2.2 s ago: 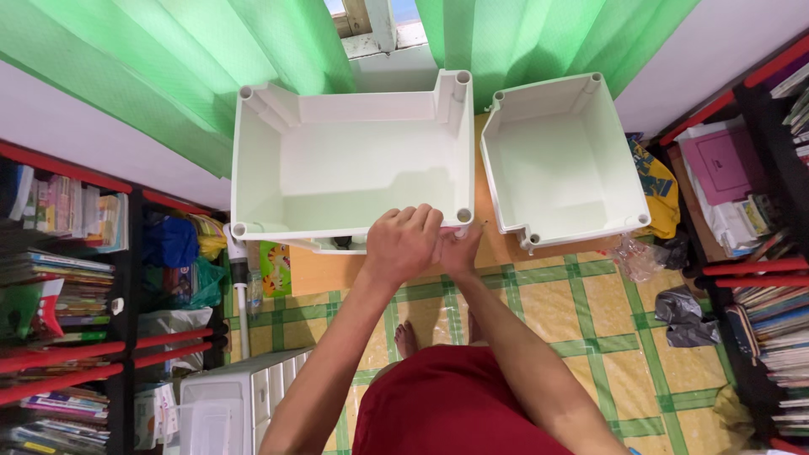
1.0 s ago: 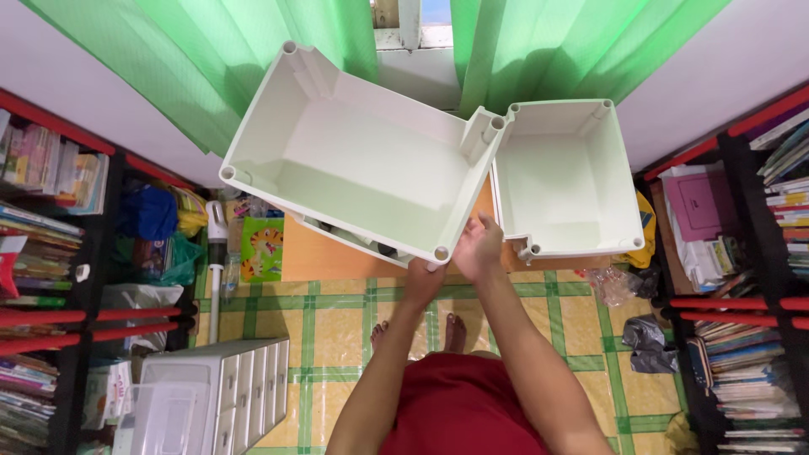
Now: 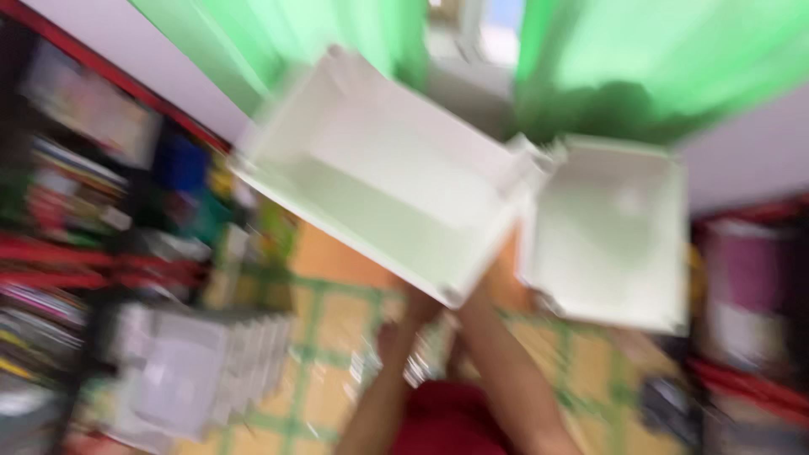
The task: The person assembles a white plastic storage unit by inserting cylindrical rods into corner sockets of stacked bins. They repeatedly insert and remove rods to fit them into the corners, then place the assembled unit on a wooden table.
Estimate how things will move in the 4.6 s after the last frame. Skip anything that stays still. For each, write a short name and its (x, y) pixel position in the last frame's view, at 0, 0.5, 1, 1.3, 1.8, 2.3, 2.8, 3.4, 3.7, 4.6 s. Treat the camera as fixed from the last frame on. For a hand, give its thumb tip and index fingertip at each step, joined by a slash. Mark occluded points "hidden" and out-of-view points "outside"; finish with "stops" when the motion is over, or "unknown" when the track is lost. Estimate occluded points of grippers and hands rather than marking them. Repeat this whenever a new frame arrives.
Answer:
empty white plastic bin: (392, 174) (390, 158) (394, 151) (402, 144) (415, 138) (414, 137) (411, 146) (402, 138) (410, 138) (393, 145)
white bin with upright rods: hidden hidden (412, 269) (395, 265) (387, 261) (381, 260) (380, 267) stops
left hand: (458, 268)/(453, 251) (452, 275)/(451, 258) (397, 281)/(400, 277) (358, 260)/(334, 246) (403, 217)/(424, 202) (458, 219)/(447, 209) (457, 218)/(451, 207) (451, 233)/(449, 220) (437, 232)/(436, 220) (457, 260)/(467, 251)
right hand: (457, 207)/(434, 199) (479, 226)/(457, 216) (481, 229)/(483, 219) (442, 253)/(445, 238) (446, 255)/(454, 245) (450, 253)/(447, 247) (449, 253)/(449, 245) (442, 256)/(440, 243) (439, 256)/(445, 246) (439, 282)/(472, 267)

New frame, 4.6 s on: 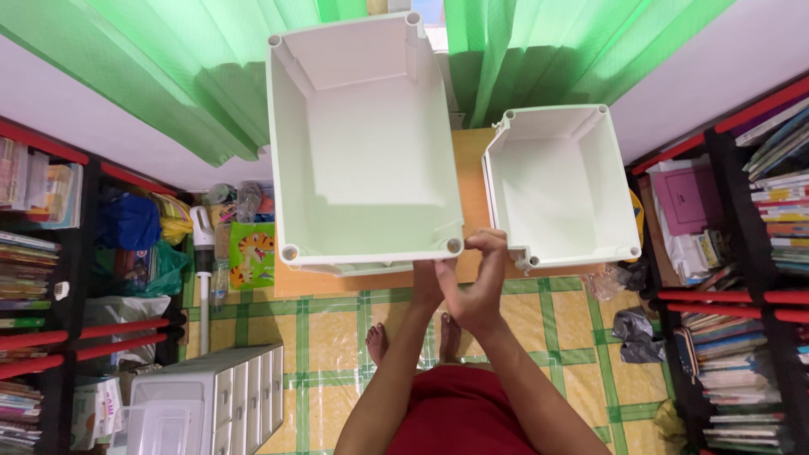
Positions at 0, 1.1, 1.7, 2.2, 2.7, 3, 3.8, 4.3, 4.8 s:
empty white plastic bin: (364, 147) (376, 166) (373, 155) (369, 161) (363, 143) (343, 138) (373, 147) (374, 158) (372, 168)
white bin with upright rods: (369, 268) hidden hidden (316, 244) (303, 234) (281, 223) hidden hidden (305, 264)
left hand: (445, 245)/(451, 235) (445, 262)/(438, 252) (383, 283)/(367, 275) (372, 283)/(362, 275) (363, 287)/(352, 278) (361, 287)/(350, 277) (353, 279)/(348, 261) (355, 287)/(349, 264) (268, 202)/(250, 179)
right hand: (439, 260)/(466, 238) (379, 270)/(417, 264) (314, 292)/(311, 269) (289, 316)/(287, 305) (321, 295)/(315, 291) (297, 303)/(294, 293) (278, 286)/(261, 261) (300, 287)/(309, 261) (321, 300)/(331, 285)

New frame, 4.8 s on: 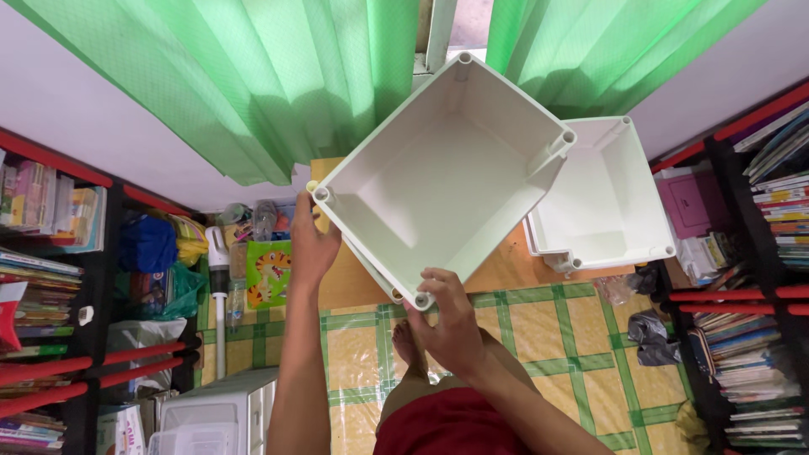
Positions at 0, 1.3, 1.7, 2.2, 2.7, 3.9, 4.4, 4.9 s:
empty white plastic bin: (447, 177) (446, 147) (444, 145) (438, 165) (438, 156) (471, 160) (477, 167) (466, 172)
white bin with upright rods: (377, 272) (474, 255) (476, 254) (430, 249) (442, 247) (513, 224) (502, 225) (507, 219)
left hand: (341, 214)/(324, 192) (420, 264)/(404, 256) (427, 257)/(408, 250) (500, 283)/(484, 278) (348, 223)/(318, 206) (428, 259)/(428, 252) (433, 261)/(434, 263) (434, 262)/(433, 272)
right hand: (408, 303)/(420, 286) (528, 228)/(552, 200) (531, 219)/(548, 194) (552, 174)/(558, 154) (555, 144)/(554, 126) (464, 267)/(469, 253) (413, 282)/(454, 270) (427, 286)/(467, 272)

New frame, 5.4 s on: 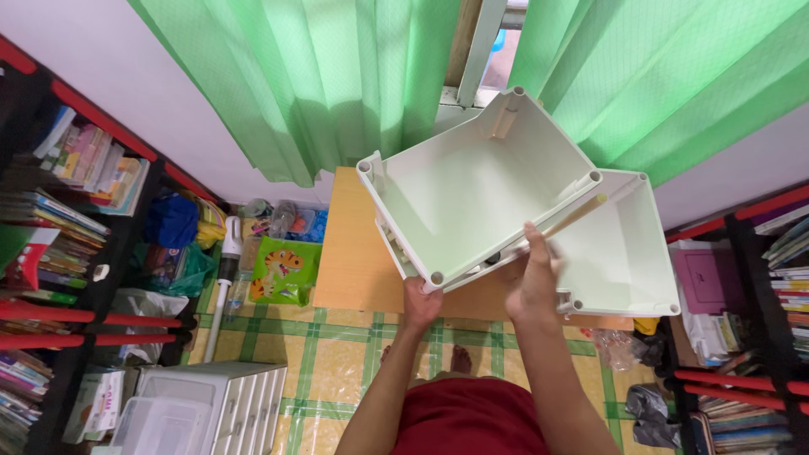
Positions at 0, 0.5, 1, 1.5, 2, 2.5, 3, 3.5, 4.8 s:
empty white plastic bin: (478, 187) (467, 178) (489, 178) (473, 174) (473, 183) (459, 185) (480, 142) (418, 160) (407, 134)
white bin with upright rods: (474, 269) (404, 266) (404, 252) (404, 265) (405, 263) (499, 254) (443, 250) (447, 224) (454, 223)
left hand: (438, 283)/(437, 292) (442, 286)/(447, 282) (436, 284)/(442, 283) (453, 290)/(455, 277) (443, 286)/(444, 287) (436, 286)/(436, 278) (442, 298)/(443, 287) (438, 292)/(435, 296) (424, 272)/(421, 279)
right hand: (528, 226)/(542, 229) (495, 241)/(492, 231) (497, 244)/(504, 238) (503, 249)/(501, 235) (520, 243)/(480, 235) (475, 248)/(449, 235) (468, 217)/(431, 206) (523, 201)/(494, 201) (444, 219)/(466, 210)

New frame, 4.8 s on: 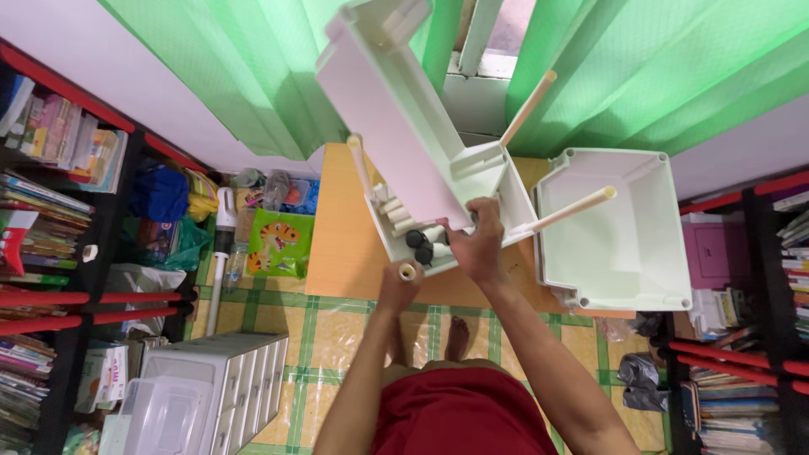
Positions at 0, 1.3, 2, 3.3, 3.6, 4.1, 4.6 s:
empty white plastic bin: (398, 120) (442, 183) (489, 262) outside (190, 442) (227, 388) (258, 396)
left hand: (419, 266)/(416, 274) (403, 272)/(317, 239) (425, 358)/(370, 358) outside outside (191, 445)/(183, 414) (178, 421)/(164, 371)
right hand: (441, 218)/(466, 210) (480, 304)/(489, 303) (476, 361)/(454, 350) outside (214, 443)/(216, 406) (267, 409)/(250, 390) (306, 398)/(289, 382)

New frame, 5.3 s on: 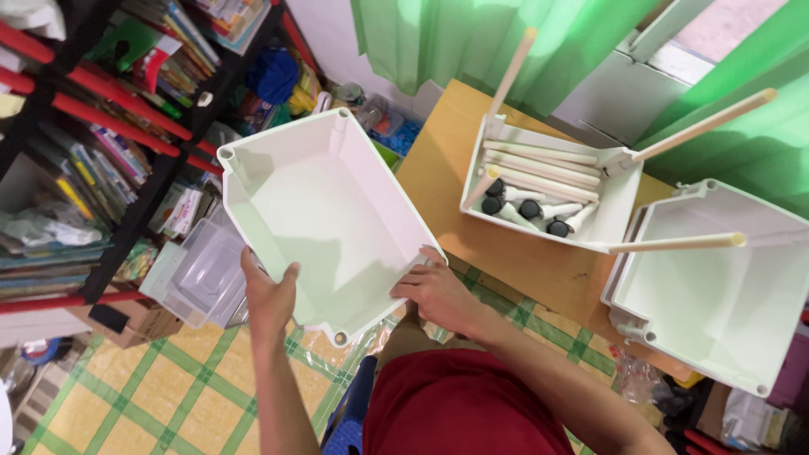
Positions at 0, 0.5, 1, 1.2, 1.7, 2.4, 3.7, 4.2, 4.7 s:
empty white plastic bin: (326, 225) (285, 256) (282, 261) (295, 248) (285, 249) (422, 315) outside outside (766, 314)
left hand: (292, 268)/(249, 248) (239, 320)/(215, 307) (250, 337)/(234, 322) (264, 328)/(259, 319) (347, 308)/(321, 257) (351, 248)/(365, 249) (612, 382)/(656, 342) (808, 294)/outside (644, 279)/(665, 271)
right hand: (420, 301)/(396, 298) (354, 428)/(318, 385) (311, 283)/(311, 267) (360, 209)/(318, 216) (335, 271)/(328, 263) (503, 348)/(484, 334) outside outside (702, 380)/(715, 396)

